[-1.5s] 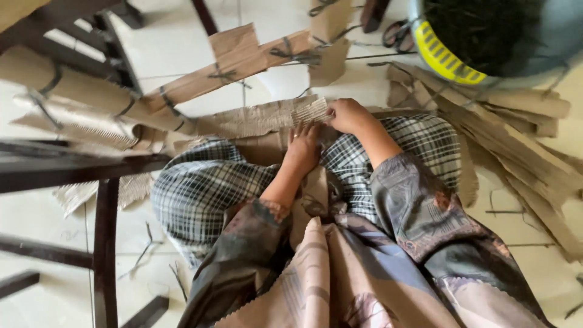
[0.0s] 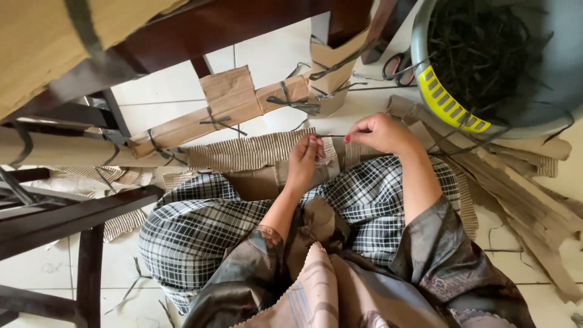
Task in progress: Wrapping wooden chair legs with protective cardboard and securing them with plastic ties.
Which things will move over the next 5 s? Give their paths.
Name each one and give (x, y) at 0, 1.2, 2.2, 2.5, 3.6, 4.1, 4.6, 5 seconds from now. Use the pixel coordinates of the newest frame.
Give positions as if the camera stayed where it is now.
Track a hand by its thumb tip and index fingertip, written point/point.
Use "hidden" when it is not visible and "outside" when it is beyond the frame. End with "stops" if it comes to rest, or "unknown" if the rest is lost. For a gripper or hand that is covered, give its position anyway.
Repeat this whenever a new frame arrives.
black plastic tie: (332, 136) (317, 135) (374, 105) (384, 75) (348, 95) (355, 101) (351, 126) (322, 140)
left hand: (312, 137)/(324, 144) (310, 140)/(320, 138) (351, 226)/(358, 200) (328, 313)/(361, 307) (285, 296)/(330, 287) (298, 116)/(292, 119) (286, 137)/(293, 134) (308, 155)/(310, 157)
right hand: (348, 139)/(349, 140) (332, 143)/(347, 141) (380, 116)/(380, 114) (390, 89)/(386, 89) (355, 86)/(347, 77) (348, 91)/(353, 82) (362, 113)/(358, 110) (336, 144)/(336, 143)

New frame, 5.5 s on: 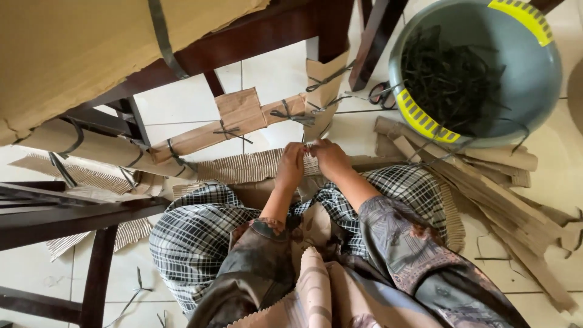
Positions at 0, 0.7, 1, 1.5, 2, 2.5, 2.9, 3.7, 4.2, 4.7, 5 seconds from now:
black plastic tie: (308, 148) (301, 135) (305, 131) (318, 128) (323, 128) (329, 130) (330, 131) (322, 133) (321, 124) (318, 124) (323, 127)
left hand: (302, 150)/(306, 151) (290, 136)/(294, 137) (299, 132)/(308, 139) (323, 136)/(324, 132) (323, 138)/(328, 135) (314, 132)/(319, 133) (326, 132)/(328, 130) (326, 134)/(329, 126) (321, 127)/(319, 129) (316, 129)/(300, 113) (324, 130)/(327, 131)
right hand: (318, 150)/(312, 155) (310, 139)/(311, 139) (310, 140)/(313, 138) (312, 155)/(319, 140) (321, 136)/(310, 138) (331, 139)/(323, 138) (326, 156)/(321, 162) (315, 151)/(311, 152) (321, 131)/(322, 128) (328, 132)/(327, 133) (328, 135)/(323, 132)

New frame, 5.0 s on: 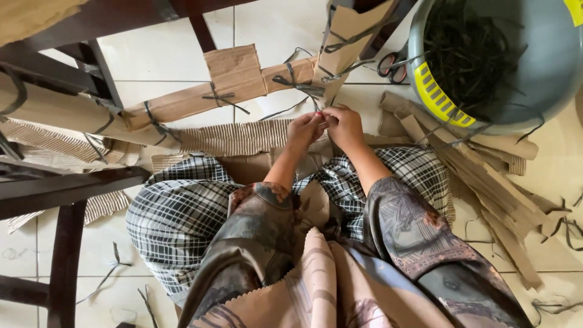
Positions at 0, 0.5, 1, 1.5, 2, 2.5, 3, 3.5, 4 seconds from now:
black plastic tie: (319, 109) (315, 106) (328, 102) (325, 99) (316, 106) (320, 110) (324, 110) (323, 110) (321, 105)
left hand: (319, 113)/(321, 115) (288, 105)/(293, 105) (321, 109)/(316, 107) (316, 106)/(310, 108) (319, 106)/(314, 103) (317, 105)/(312, 107) (320, 107)/(317, 107) stops
right hand: (326, 117)/(321, 114) (342, 105)/(336, 105) (343, 99)/(339, 99) (341, 102)/(337, 100) (318, 117)/(319, 112) (321, 118)/(322, 115) (321, 109)/(331, 110) (327, 110)/(323, 111) (325, 109)/(324, 106)

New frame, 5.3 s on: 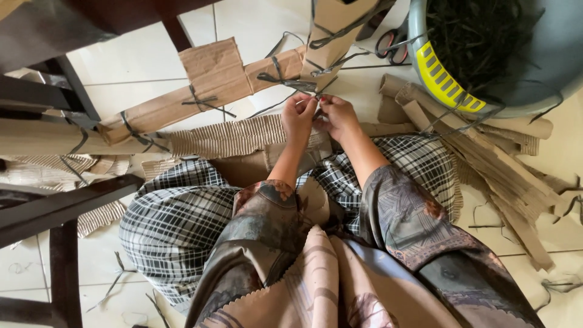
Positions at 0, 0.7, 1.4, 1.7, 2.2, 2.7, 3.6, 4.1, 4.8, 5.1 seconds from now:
dark wooden chair with cardboard-wrapped legs: (159, 32) (159, 32) (159, 32) (159, 32) (159, 32) (159, 32) (159, 32) (159, 32) (159, 32) (153, 12)
black plastic tie: (268, 108) (268, 108) (268, 108) (268, 108) (268, 108) (262, 119) (319, 137) (359, 125) (330, 93) (308, 116)
small corrugated cardboard piece: (318, 142) (318, 142) (318, 142) (318, 142) (303, 145) (281, 166) (303, 150) stops
left hand: (315, 100)/(309, 95) (311, 101)/(303, 99) (298, 94)/(279, 97) (297, 90)/(279, 99) (305, 143)/(300, 130) (310, 167)/(304, 160) (300, 162)/(304, 162) (258, 144)/(244, 124) (209, 127)/(155, 136) (216, 122)/(171, 120)
right hand: (321, 98)/(319, 96) (321, 98)/(320, 96) (326, 98)/(328, 95) (332, 84)/(335, 84) (313, 137)/(315, 143) (281, 130)/(272, 120) (331, 124)/(324, 115) (340, 110)/(345, 115) (324, 85)/(344, 69) (322, 79)/(330, 67)

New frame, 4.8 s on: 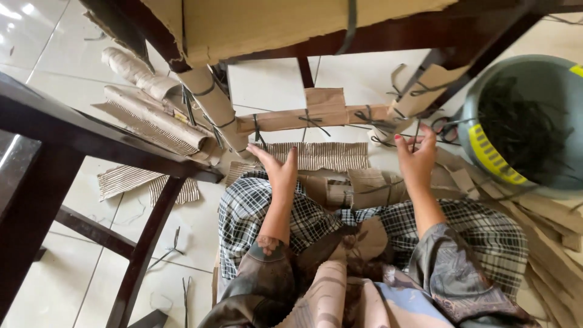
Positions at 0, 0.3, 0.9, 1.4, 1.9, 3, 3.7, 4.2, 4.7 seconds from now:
dark wooden chair with cardboard-wrapped legs: (296, 50) (295, 59) (290, 68) (276, 53) (246, 43) (178, 41) (139, 30) (136, 23) outside
black plastic tie: (413, 146) (389, 161) (382, 157) (390, 136) (375, 131) (293, 113) (209, 128) (191, 122) (240, 132)
left hand: (293, 148)/(248, 143) (302, 145)/(265, 134) (287, 138)/(267, 125) (269, 128)/(242, 117) (284, 127)/(239, 109) (310, 128)/(252, 123) (255, 127)/(212, 128) (235, 120)/(197, 121) (249, 129)/(204, 126)
right hand: (398, 137)/(421, 127) (398, 131)/(408, 123) (391, 128)/(409, 140) (378, 126)/(397, 141) (351, 123)/(374, 141) (296, 122)/(310, 142) (247, 127)/(255, 137) (235, 120)/(239, 128) (265, 136)/(266, 123)

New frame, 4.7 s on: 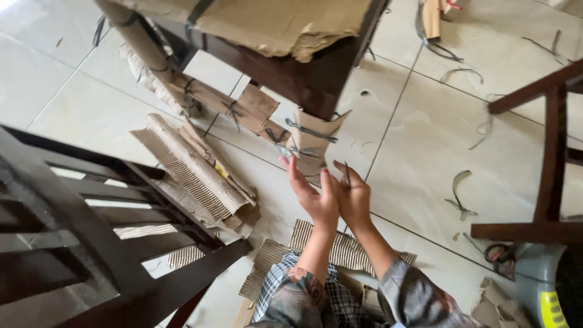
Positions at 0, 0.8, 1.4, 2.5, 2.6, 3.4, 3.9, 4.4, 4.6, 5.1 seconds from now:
dark wooden chair with bare legs and cardboard-covered seat: (558, 150) (558, 150) (572, 150) outside outside (582, 148) outside (556, 189) stops
black plastic tie: (347, 175) (479, 230) (446, 233) (438, 239) (445, 238) (447, 240) (431, 239) (405, 251) (383, 252) (377, 248)
gray basin with yellow handles holding ties: (554, 292) (554, 292) (554, 292) outside outside outside outside outside stops
left hand: (328, 170)/(290, 157) (498, 213)/(488, 171) (489, 204)/(485, 191) (487, 215)/(481, 197) (492, 219)/(485, 198) (461, 227)/(449, 203) (430, 229)/(428, 224) (380, 258)/(379, 248) (373, 271)/(369, 272) (369, 237)/(366, 218)
right hand: (330, 178)/(333, 166) (470, 224)/(495, 216) (438, 226)/(451, 208) (427, 237)/(439, 216) (434, 236)/(445, 222) (440, 232)/(441, 231) (426, 236)/(425, 233) (401, 257)/(401, 248) (381, 256)/(379, 241) (373, 244)/(376, 240)

